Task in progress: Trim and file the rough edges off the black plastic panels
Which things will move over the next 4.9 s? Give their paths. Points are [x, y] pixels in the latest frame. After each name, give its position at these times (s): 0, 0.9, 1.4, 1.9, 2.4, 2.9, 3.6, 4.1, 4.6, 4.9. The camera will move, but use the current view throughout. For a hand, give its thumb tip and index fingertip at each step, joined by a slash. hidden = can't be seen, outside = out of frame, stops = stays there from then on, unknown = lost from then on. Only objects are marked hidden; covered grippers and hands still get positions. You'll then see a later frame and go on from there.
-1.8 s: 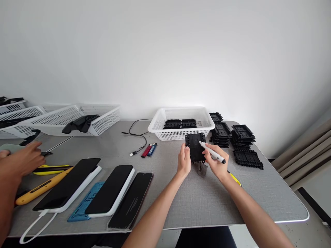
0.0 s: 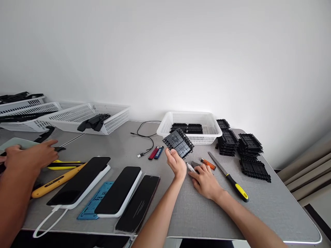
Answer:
black plastic panel: [178, 143] [196, 143] [180, 117] [179, 126] stops
black plastic panel: [255, 168] [255, 168] [255, 168] [255, 168] [255, 168] [251, 168] [248, 162] [201, 146] [192, 145] [191, 146]
left hand: [171, 149]/[172, 147] [187, 138]/[188, 136] [171, 115]/[172, 114] [175, 126]/[174, 125] [175, 119]/[177, 117] [179, 171]/[181, 166] [187, 188]/[189, 182] [196, 147]/[195, 149] [187, 149]/[186, 153] [186, 149]/[186, 153]
right hand: [194, 180]/[188, 175] [203, 131]/[203, 136] [187, 116]/[187, 119] [181, 125]/[183, 125] [204, 114]/[203, 115] [252, 170]/[246, 165] [248, 172]/[238, 167] [207, 160]/[198, 154] [208, 163]/[204, 162] [209, 162]/[205, 159]

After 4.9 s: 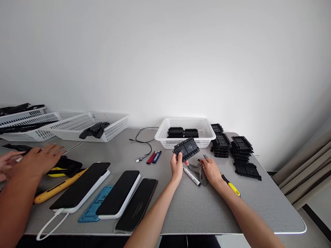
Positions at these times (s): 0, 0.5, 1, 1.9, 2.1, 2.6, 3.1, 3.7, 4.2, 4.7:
black plastic panel: [186, 149] [194, 152] [198, 153] [200, 151] [202, 153] [204, 154] [206, 155] [207, 157] [207, 156] [203, 154]
orange lighter: [201, 162] [211, 155] [214, 157] [205, 166] [203, 172] [199, 168] [200, 168] [202, 169] [206, 167] [216, 162]
left hand: [182, 152]/[182, 156] [188, 154]/[189, 155] [191, 155]/[192, 154] [193, 158]/[192, 154] [194, 158]/[194, 154] [195, 162]/[196, 156] [195, 164]/[198, 157] [196, 164]/[199, 157] [198, 161]/[199, 157] [196, 160]/[195, 155]
right hand: [205, 164]/[201, 161] [209, 156]/[207, 156] [210, 155]/[210, 159] [206, 159]/[204, 168] [201, 161]/[200, 172] [197, 159]/[198, 166] [199, 160]/[199, 166] [200, 162]/[200, 166] [205, 160]/[205, 164] [216, 156]/[216, 160]

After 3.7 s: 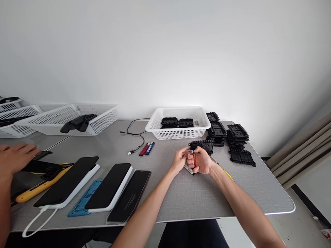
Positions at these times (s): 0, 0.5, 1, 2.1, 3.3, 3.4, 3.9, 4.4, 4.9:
orange lighter: [195, 159] [199, 157] [209, 152] [200, 158] [213, 143] [211, 145] [201, 153] stops
right hand: [194, 152]/[193, 156] [199, 150]/[199, 154] [210, 146]/[210, 149] [197, 149]/[198, 156] [206, 145]/[210, 148] unknown

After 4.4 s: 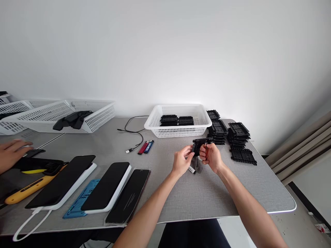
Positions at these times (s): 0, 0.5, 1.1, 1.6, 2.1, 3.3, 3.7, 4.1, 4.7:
black plastic panel: [201, 145] [203, 145] [190, 140] [196, 142] [199, 145] [204, 146] [199, 145] [199, 144] [202, 146]
orange lighter: [206, 152] [204, 152] [208, 146] [215, 143] [218, 142] [200, 159] [206, 156] [213, 153] [203, 157]
left hand: [195, 153]/[196, 146] [195, 154]/[197, 147] [189, 148]/[186, 144] [191, 147]/[191, 145] [190, 147]/[188, 145] [194, 151]/[195, 147] [192, 149]/[190, 145] [191, 148]/[189, 145] [193, 150]/[193, 146]
right hand: [206, 146]/[205, 151] [203, 148]/[203, 153] [198, 148]/[206, 151] [205, 142]/[210, 146] [211, 140]/[213, 138] [198, 152]/[199, 158] [205, 148]/[205, 153] [212, 144]/[212, 148] [201, 150]/[202, 155]

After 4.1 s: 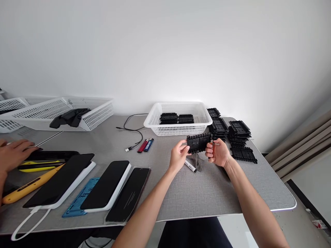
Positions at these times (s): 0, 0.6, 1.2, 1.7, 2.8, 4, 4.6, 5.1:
black plastic panel: [199, 143] [202, 144] [191, 137] [196, 142] [197, 142] [200, 143] [187, 138] [190, 145]
orange lighter: [214, 151] [203, 155] [216, 142] [212, 141] [201, 153] [205, 153] [209, 150] [209, 148]
left hand: [191, 146]/[189, 143] [193, 148]/[193, 144] [188, 147]/[182, 143] [195, 147]/[194, 144] [193, 148]/[193, 144] [194, 150]/[196, 143] [184, 143]/[182, 140] [185, 145]/[187, 140]
right hand: [213, 142]/[213, 147] [201, 148]/[202, 153] [205, 141]/[211, 141] [205, 140]/[208, 141] [200, 147]/[200, 153] [204, 147]/[203, 151] [206, 139]/[208, 147] [203, 144]/[208, 144]

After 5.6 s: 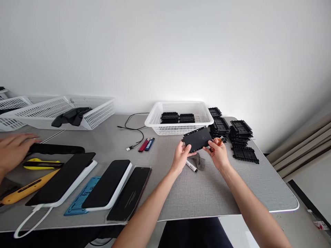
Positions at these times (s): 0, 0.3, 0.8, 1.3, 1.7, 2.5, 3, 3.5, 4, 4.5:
black plastic panel: [197, 139] [195, 138] [195, 137] [202, 139] [204, 140] [197, 137] [199, 138] [199, 138] [187, 134] [189, 136]
orange lighter: [218, 143] [217, 143] [215, 143] [201, 157] [201, 158] [205, 154] [207, 153] [207, 153] [201, 147] [201, 152]
left hand: [192, 144]/[190, 138] [189, 143]/[187, 138] [188, 143]/[185, 138] [194, 147]/[192, 141] [195, 148]/[193, 143] [190, 144]/[187, 140] [190, 145]/[188, 140] [190, 145]/[188, 140] [184, 142]/[179, 141] [185, 143]/[180, 143]
right hand: [208, 141]/[216, 145] [206, 142]/[214, 146] [213, 139]/[213, 146] [199, 151]/[199, 156] [199, 151]/[199, 156] [204, 144]/[204, 152] [205, 146]/[206, 151] [205, 145]/[205, 151] [197, 148]/[199, 151] [198, 151]/[198, 155]

